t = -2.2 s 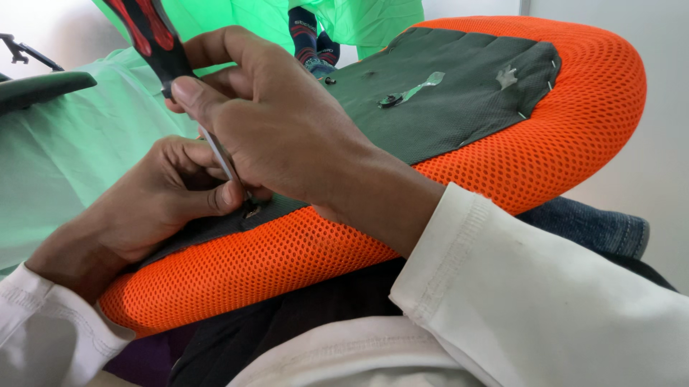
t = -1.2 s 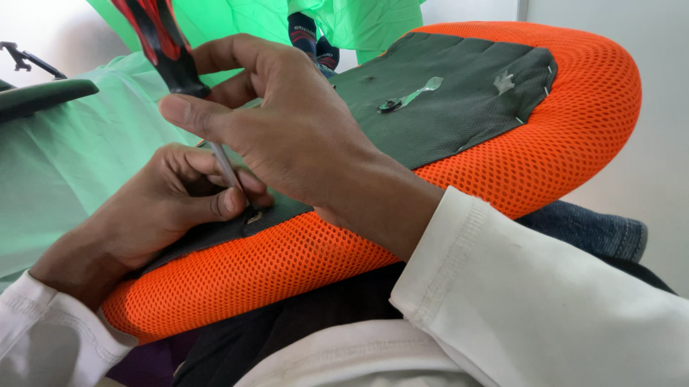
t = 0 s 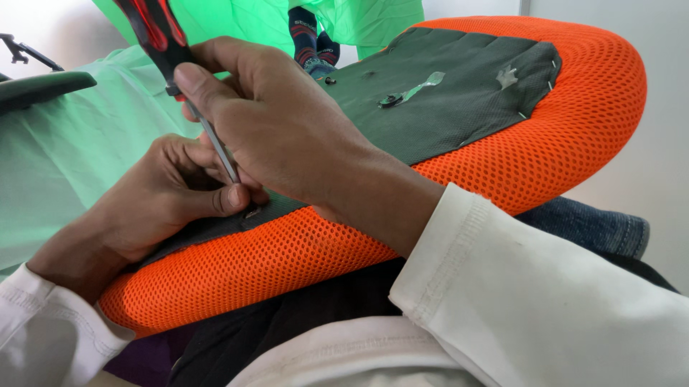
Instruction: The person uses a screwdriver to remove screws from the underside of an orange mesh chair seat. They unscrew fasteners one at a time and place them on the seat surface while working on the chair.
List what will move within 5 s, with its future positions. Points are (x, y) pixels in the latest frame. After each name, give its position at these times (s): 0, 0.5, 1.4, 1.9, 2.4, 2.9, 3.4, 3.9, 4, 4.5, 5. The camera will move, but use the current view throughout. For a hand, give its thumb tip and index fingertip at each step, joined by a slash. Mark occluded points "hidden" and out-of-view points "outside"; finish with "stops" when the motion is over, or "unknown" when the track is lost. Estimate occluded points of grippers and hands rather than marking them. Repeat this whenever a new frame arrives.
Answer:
red and black screwdriver: (181, 82) (178, 88) (172, 75) (189, 89) (202, 79) (204, 74) (218, 70) (279, 42) (264, 54) (246, 88) (316, 54)
orange mesh chair seat: (382, 149) (382, 149) (382, 149) (382, 149) (382, 149) (382, 149) (382, 149) (382, 149) (382, 149) (388, 161) (362, 156)
left hand: (245, 199)/(257, 184) (242, 189)/(255, 178) (243, 198)/(247, 190) (242, 195)/(253, 186) (246, 185)/(246, 184) (242, 186)/(255, 179) (242, 178)/(249, 178) (268, 169)/(272, 175) (266, 169)/(271, 169) (256, 180)/(278, 165) (287, 165)/(301, 149)
right hand: (185, 77)/(176, 86) (166, 108)/(170, 71) (159, 81)/(164, 72) (195, 72)/(193, 58) (184, 44)/(179, 40) (193, 58)/(191, 32) (182, 77)/(195, 75) (240, 22)/(247, 15) (231, 49)/(239, 43) (221, 109)/(237, 64) (293, 69)/(299, 13)

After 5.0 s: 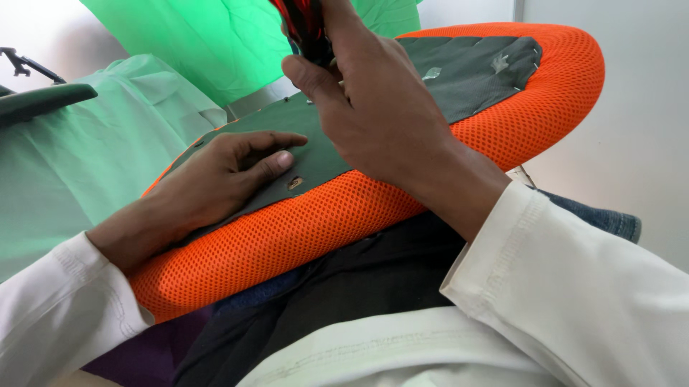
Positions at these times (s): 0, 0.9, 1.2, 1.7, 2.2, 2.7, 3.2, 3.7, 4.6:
red and black screwdriver: (314, 48) (311, 61) (346, 45) (303, 46) (202, 70) (173, 83) (170, 85) (152, 91) (93, 102)
orange mesh chair seat: (361, 151) (339, 152) (346, 146) (378, 145) stops
small black screw: hidden hidden (99, 227) (149, 213) hidden hidden hidden hidden hidden
left hand: (286, 160)/(300, 145) (141, 167)/(148, 148) (114, 165)/(102, 146) (174, 142)/(171, 121) (210, 113)/(212, 125) (192, 136)/(204, 166) (184, 174)/(198, 169) (187, 183)/(189, 174) (179, 203)/(196, 180)
right hand: (291, 64)/(296, 7) (290, 75)/(295, 47) (330, 64)/(338, 19) (273, 43)/(289, 40) (171, 88)/(213, 16) (151, 116)/outside (140, 114)/outside (126, 134)/outside (73, 127)/(91, 71)

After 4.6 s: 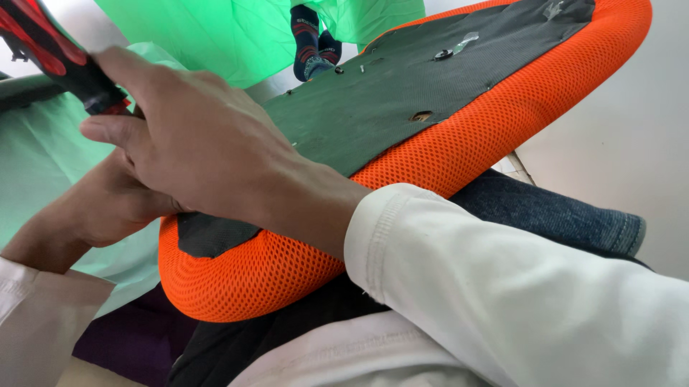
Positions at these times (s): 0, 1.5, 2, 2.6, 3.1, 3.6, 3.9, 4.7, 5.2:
red and black screwdriver: (103, 99) (139, 64) (175, 54) (155, 71) (159, 72) (158, 73) (149, 66) (160, 74) (143, 78)
left hand: (191, 200)/(206, 177) (214, 214)/(216, 203) (214, 208)/(217, 194) (205, 189)/(211, 182) (211, 204)/(219, 191) (205, 192)/(208, 189) (201, 192)/(221, 181) (208, 195)/(214, 184) (204, 193)/(209, 184)
right hand: (84, 124)/(101, 69) (78, 77)/(138, 46) (124, 36)/outside (123, 87)/(134, 23) (122, 89)/(139, 20) (94, 81)/(130, 24) (108, 60)/(135, 7) (95, 84)/(143, 71) (103, 127)/outside

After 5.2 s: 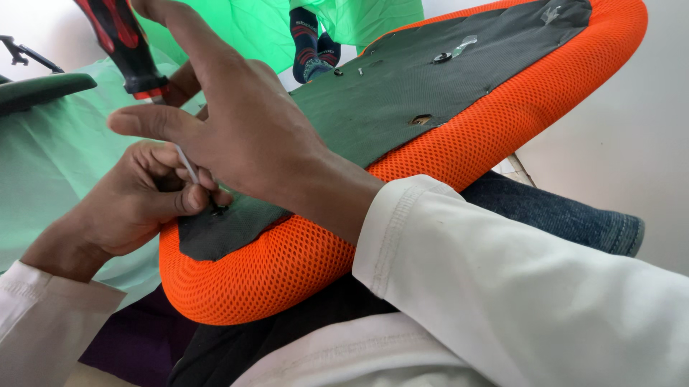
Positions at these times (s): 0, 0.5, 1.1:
right hand: (106, 130)/(143, 6) (158, 120)/(154, 74) (96, 98)/(136, 28)

